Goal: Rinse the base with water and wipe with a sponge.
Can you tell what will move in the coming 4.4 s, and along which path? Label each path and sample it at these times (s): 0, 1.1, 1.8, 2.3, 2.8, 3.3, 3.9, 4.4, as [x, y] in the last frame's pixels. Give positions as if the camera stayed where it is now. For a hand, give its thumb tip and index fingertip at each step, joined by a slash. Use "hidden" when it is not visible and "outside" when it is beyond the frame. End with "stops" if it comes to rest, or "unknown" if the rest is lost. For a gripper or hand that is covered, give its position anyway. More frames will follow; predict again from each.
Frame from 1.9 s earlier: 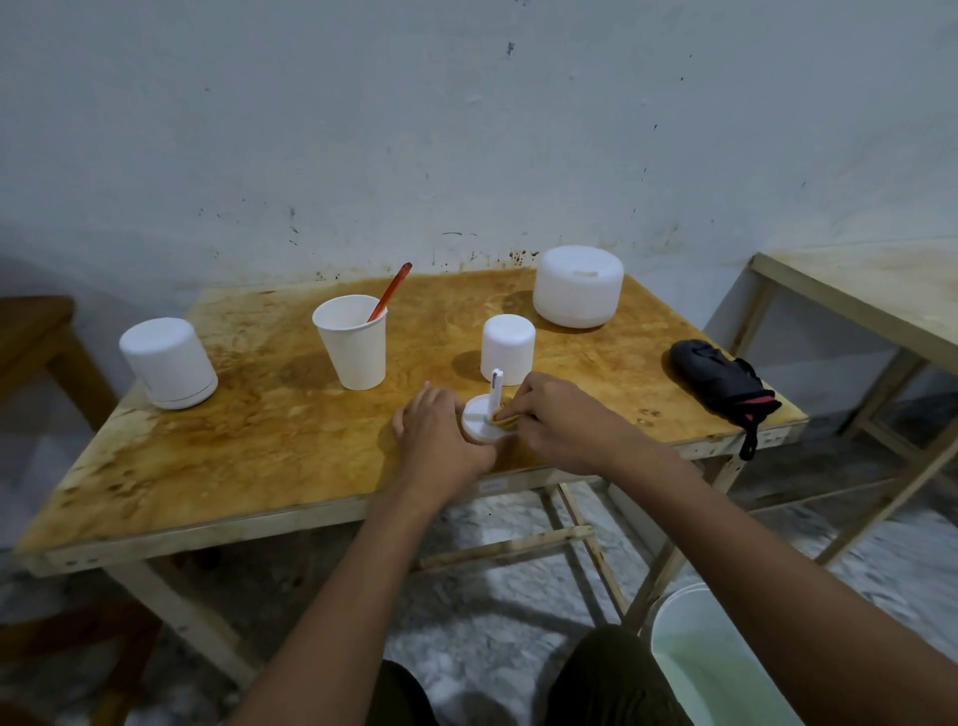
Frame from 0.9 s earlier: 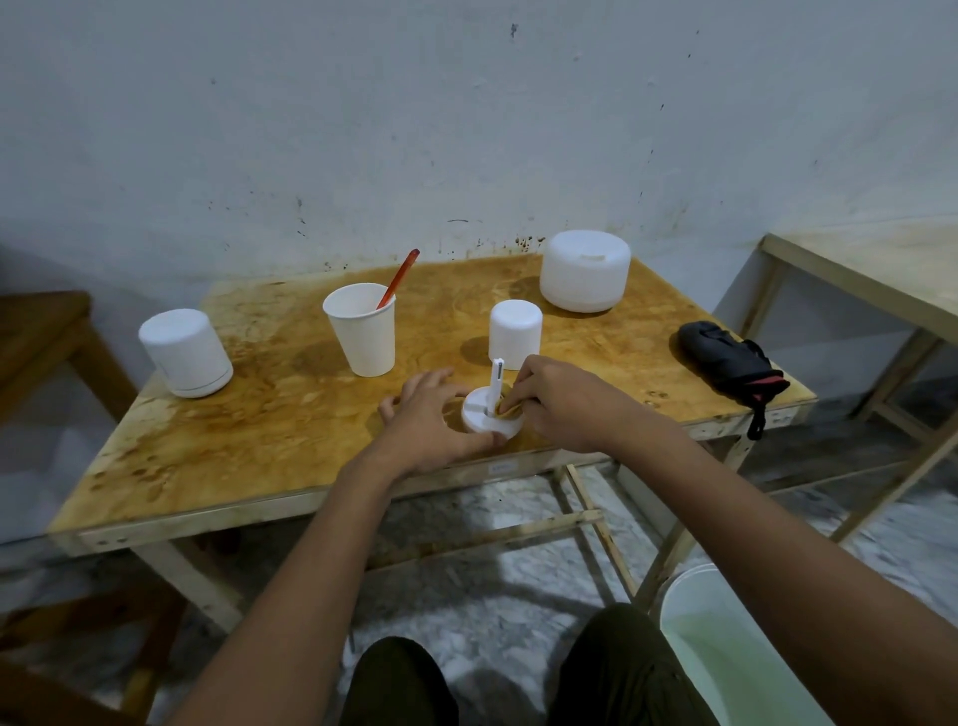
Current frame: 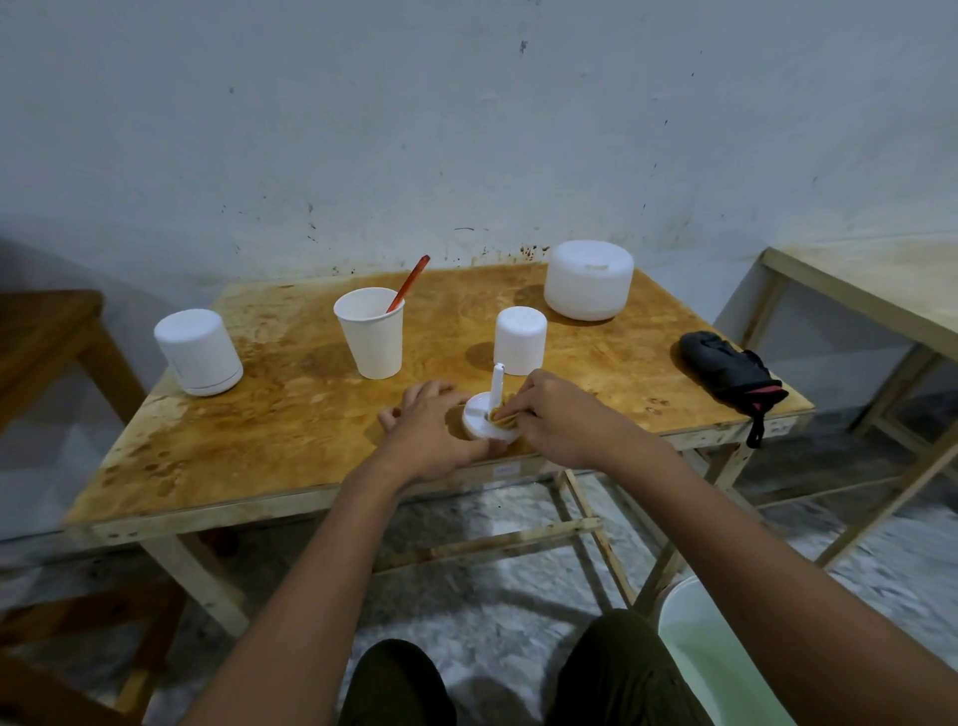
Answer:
yellow sponge cloth: [506, 419] [507, 417] [508, 392] [510, 399] [504, 373] [503, 388] [483, 362] [494, 370]
left hand: [506, 438]/[479, 387] [507, 437]/[470, 394] [511, 435]/[480, 395] [513, 430]/[486, 390] [495, 420]/[473, 400] [476, 428]/[474, 396] [493, 425]/[476, 397] [504, 425]/[476, 400]
right hand: [523, 409]/[495, 416] [523, 399]/[501, 414] [510, 387]/[486, 393] [522, 389]/[492, 386] [520, 389]/[511, 354] [494, 377]/[499, 356] [493, 369]/[469, 361] [504, 367]/[479, 364]

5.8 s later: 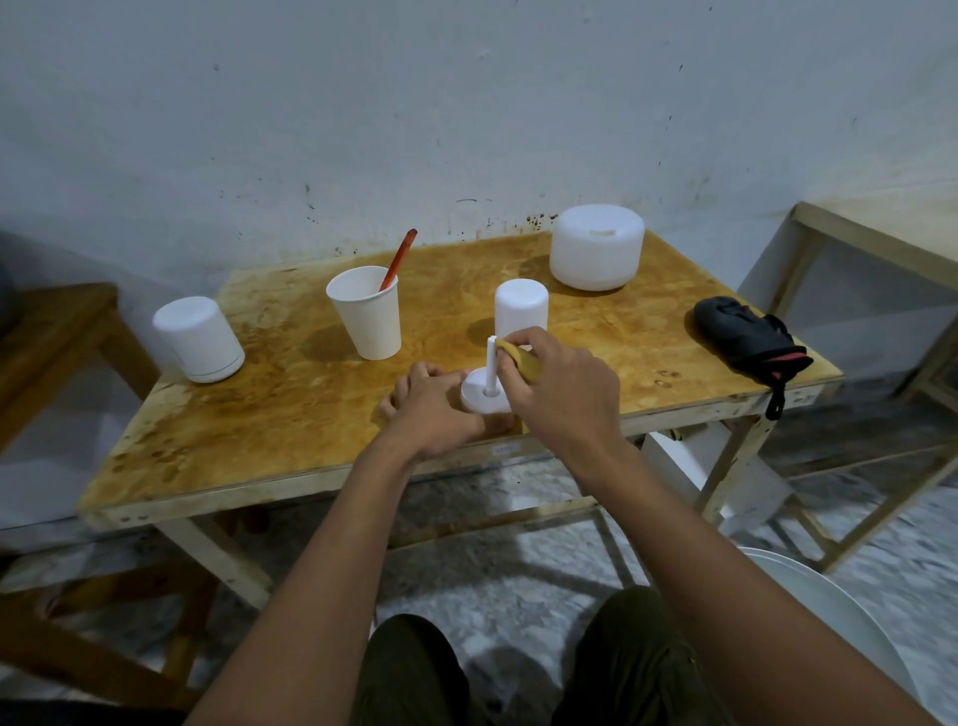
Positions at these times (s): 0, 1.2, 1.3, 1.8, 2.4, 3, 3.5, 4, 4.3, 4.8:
yellow sponge cloth: [521, 359] [513, 346] [510, 341] [490, 358] [516, 378] [529, 354] [521, 354] [523, 363] [524, 361] [542, 388]
left hand: [493, 410]/[475, 364] [495, 402]/[455, 374] [490, 404]/[454, 368] [502, 403]/[466, 381] [494, 408]/[475, 374] [500, 400]/[473, 379] [502, 402]/[474, 381] [500, 398]/[472, 380] [497, 399]/[472, 380] [519, 401]/[481, 379]
right hand: [500, 352]/[509, 343] [496, 334]/[500, 325] [496, 328]/[498, 315] [497, 366]/[491, 333] [494, 354]/[494, 337] [504, 340]/[519, 337] [500, 343]/[512, 341] [501, 354]/[515, 354] [500, 352]/[512, 350] [498, 370]/[508, 354]

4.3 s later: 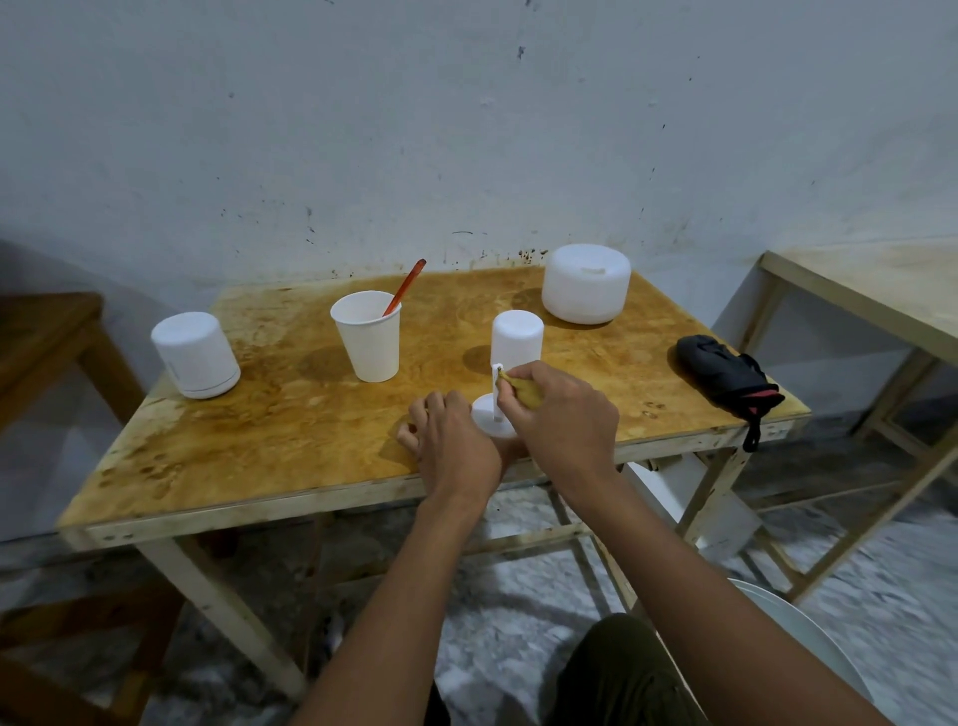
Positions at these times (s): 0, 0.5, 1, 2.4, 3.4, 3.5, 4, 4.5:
white round base with stem: [494, 416] [499, 417] [498, 415] [502, 417] [490, 395] stops
yellow sponge cloth: [524, 389] [538, 416] [540, 432] [535, 409] [583, 394] [608, 393] [630, 375] [646, 375]
left hand: [494, 425]/[470, 406] [516, 428]/[479, 404] [490, 424]/[478, 395] [519, 432]/[495, 393] [516, 404]/[470, 381] [515, 401]/[467, 376] [514, 403]/[465, 377] [509, 408]/[470, 380]
right hand: [502, 379]/[513, 378] [499, 396]/[506, 382] [511, 411]/[505, 409] [529, 362]/[496, 361] [578, 366]/[561, 342] [603, 360]/[591, 333] [633, 358]/[624, 338] [490, 357]/[512, 306]

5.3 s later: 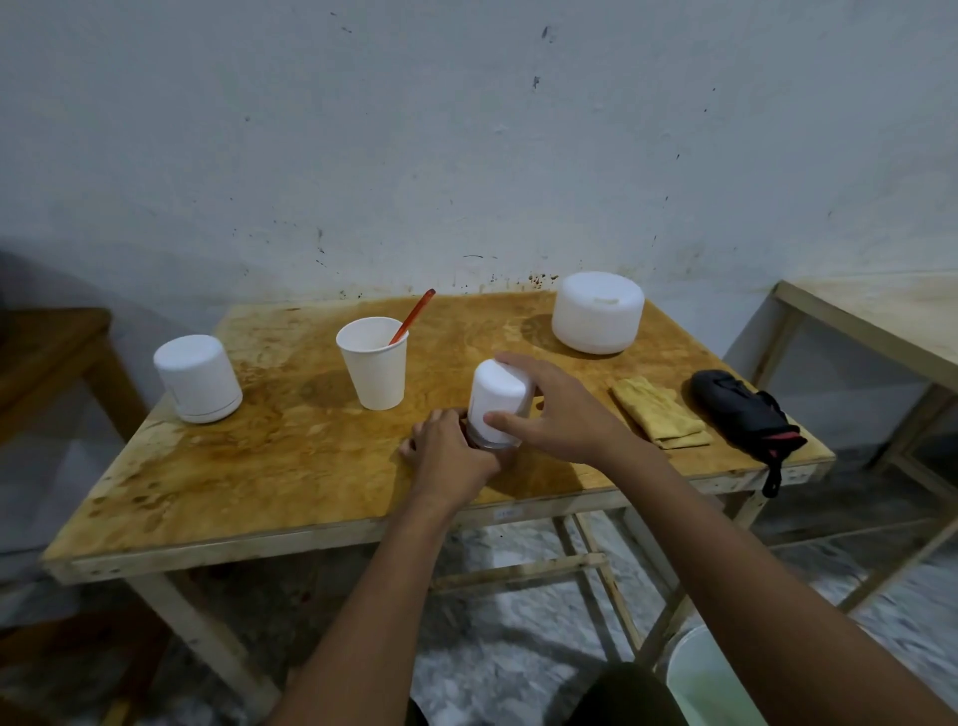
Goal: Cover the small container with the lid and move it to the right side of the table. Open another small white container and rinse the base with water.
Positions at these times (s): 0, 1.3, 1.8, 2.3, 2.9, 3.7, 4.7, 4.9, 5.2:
white round base with stem: [491, 440] [493, 437] [533, 347] [516, 345] stops
small white cylindrical lid: [498, 400] [500, 395] [542, 311] [529, 312] stops
white round base with stem: [211, 412] [211, 412] [211, 412] [211, 412] [211, 412] [213, 413] [260, 427] [316, 446] [406, 454]
small white cylindrical lid: [198, 376] [198, 376] [198, 376] [198, 376] [198, 376] [195, 373] [243, 387] [301, 403] [401, 412]
left hand: [504, 437]/[468, 406] [496, 433]/[469, 403] [517, 422]/[469, 387] [516, 423]/[468, 387] [510, 418]/[468, 386] [241, 395]/[143, 387] [281, 414]/[219, 393] [334, 434]/[277, 403] [430, 448]/[376, 405]
right hand: [489, 413]/[498, 348] [483, 418]/[500, 368] [523, 321]/[555, 294] [508, 321]/[546, 305] [509, 366]/[526, 347] [396, 434]/[420, 432] [392, 434]/[418, 419] [399, 432]/[413, 427] [439, 376]/[436, 378]

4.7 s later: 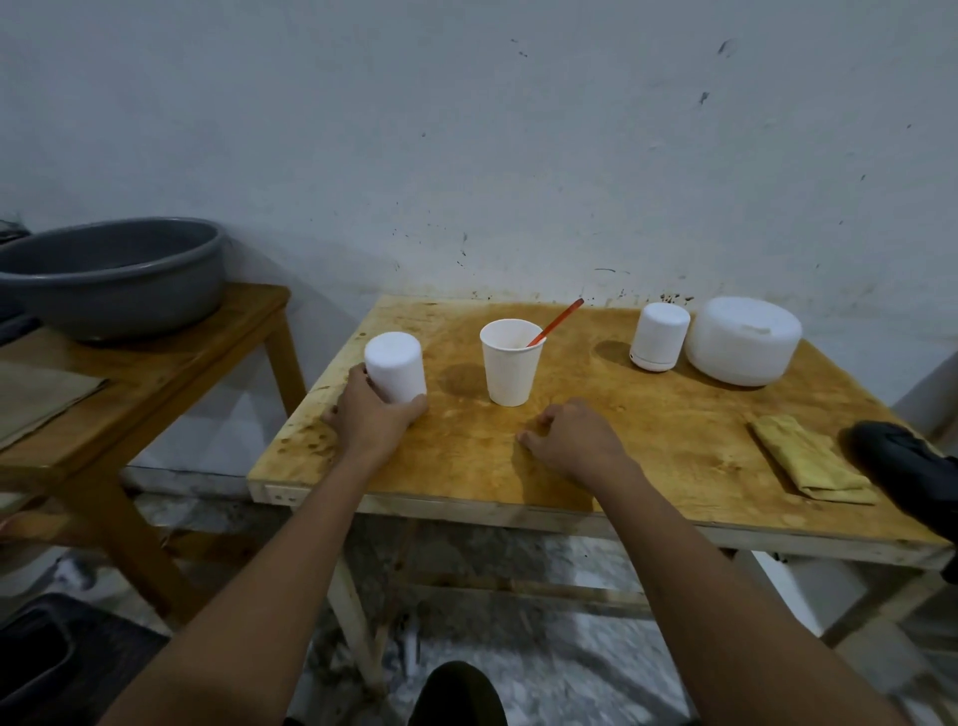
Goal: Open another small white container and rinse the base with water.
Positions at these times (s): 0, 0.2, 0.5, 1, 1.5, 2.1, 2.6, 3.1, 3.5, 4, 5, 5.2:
white round base with stem: [401, 404] [448, 430] [528, 452] [572, 455] [571, 454] [577, 439] [576, 439] [576, 438] [587, 440] [728, 494] outside outside
small white cylindrical lid: [395, 367] [443, 388] [530, 411] [581, 412] [585, 412] [635, 373] [653, 408] stops
left hand: [426, 395]/[378, 369] [471, 421]/[426, 385] [559, 450]/[510, 401] [589, 458]/[559, 400] [575, 463]/[550, 400] [600, 454]/[562, 403] [606, 455]/[560, 402] [604, 454]/[565, 409] [615, 458]/[583, 413] [720, 487]/[705, 455] outside outside
right hand: [518, 431]/[540, 421] [526, 429]/[536, 427] [580, 382]/[571, 384] [570, 424]/[605, 373] [569, 421]/[607, 373] [640, 365]/[664, 346] [637, 405]/[685, 373] [662, 403]/[698, 379] [622, 424]/[607, 425] [768, 488]/[759, 488] outside outside

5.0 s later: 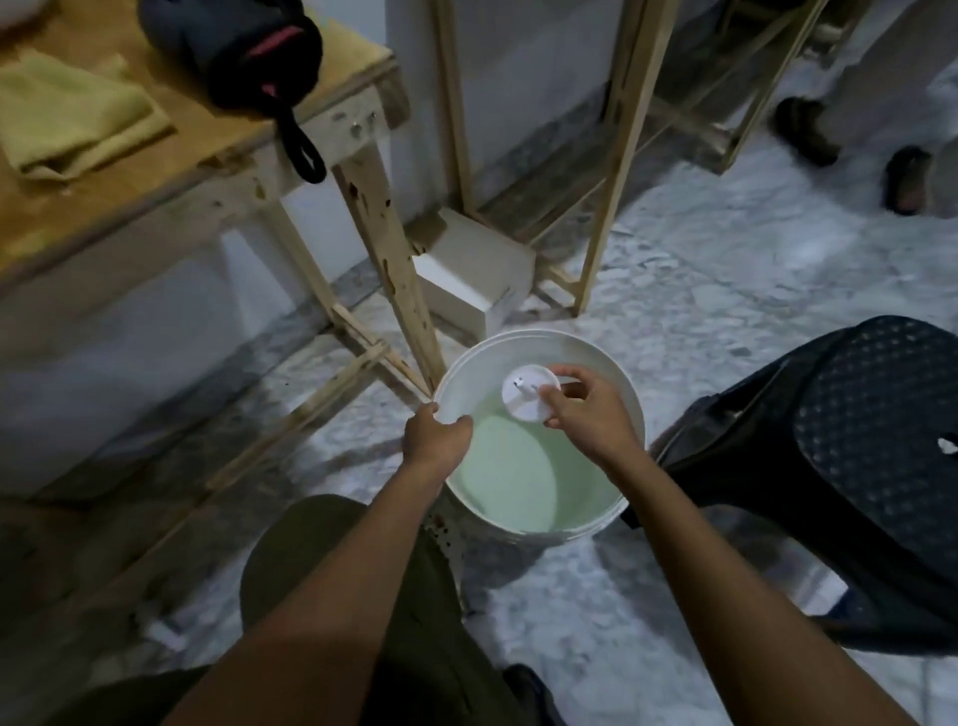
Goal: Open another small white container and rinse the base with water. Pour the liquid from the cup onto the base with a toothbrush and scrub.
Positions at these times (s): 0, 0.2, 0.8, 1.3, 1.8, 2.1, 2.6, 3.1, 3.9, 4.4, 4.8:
white round base with stem: [530, 392] [529, 397] [526, 390] [528, 391] [528, 397] [501, 381] [333, 333] outside outside outside outside
left hand: [468, 414]/[443, 403] [465, 450]/[442, 440] [442, 463]/[439, 445] [439, 461]/[436, 441] [443, 459]/[443, 445] [484, 421]/[452, 377] [370, 381]/[299, 310] outside outside outside outside
right hand: [544, 385]/[546, 374] [538, 396]/[540, 380] [536, 404]/[535, 377] [537, 403]/[537, 375] [532, 402]/[529, 386] [517, 378]/[528, 373] [360, 306]/[367, 309] outside outside outside unknown

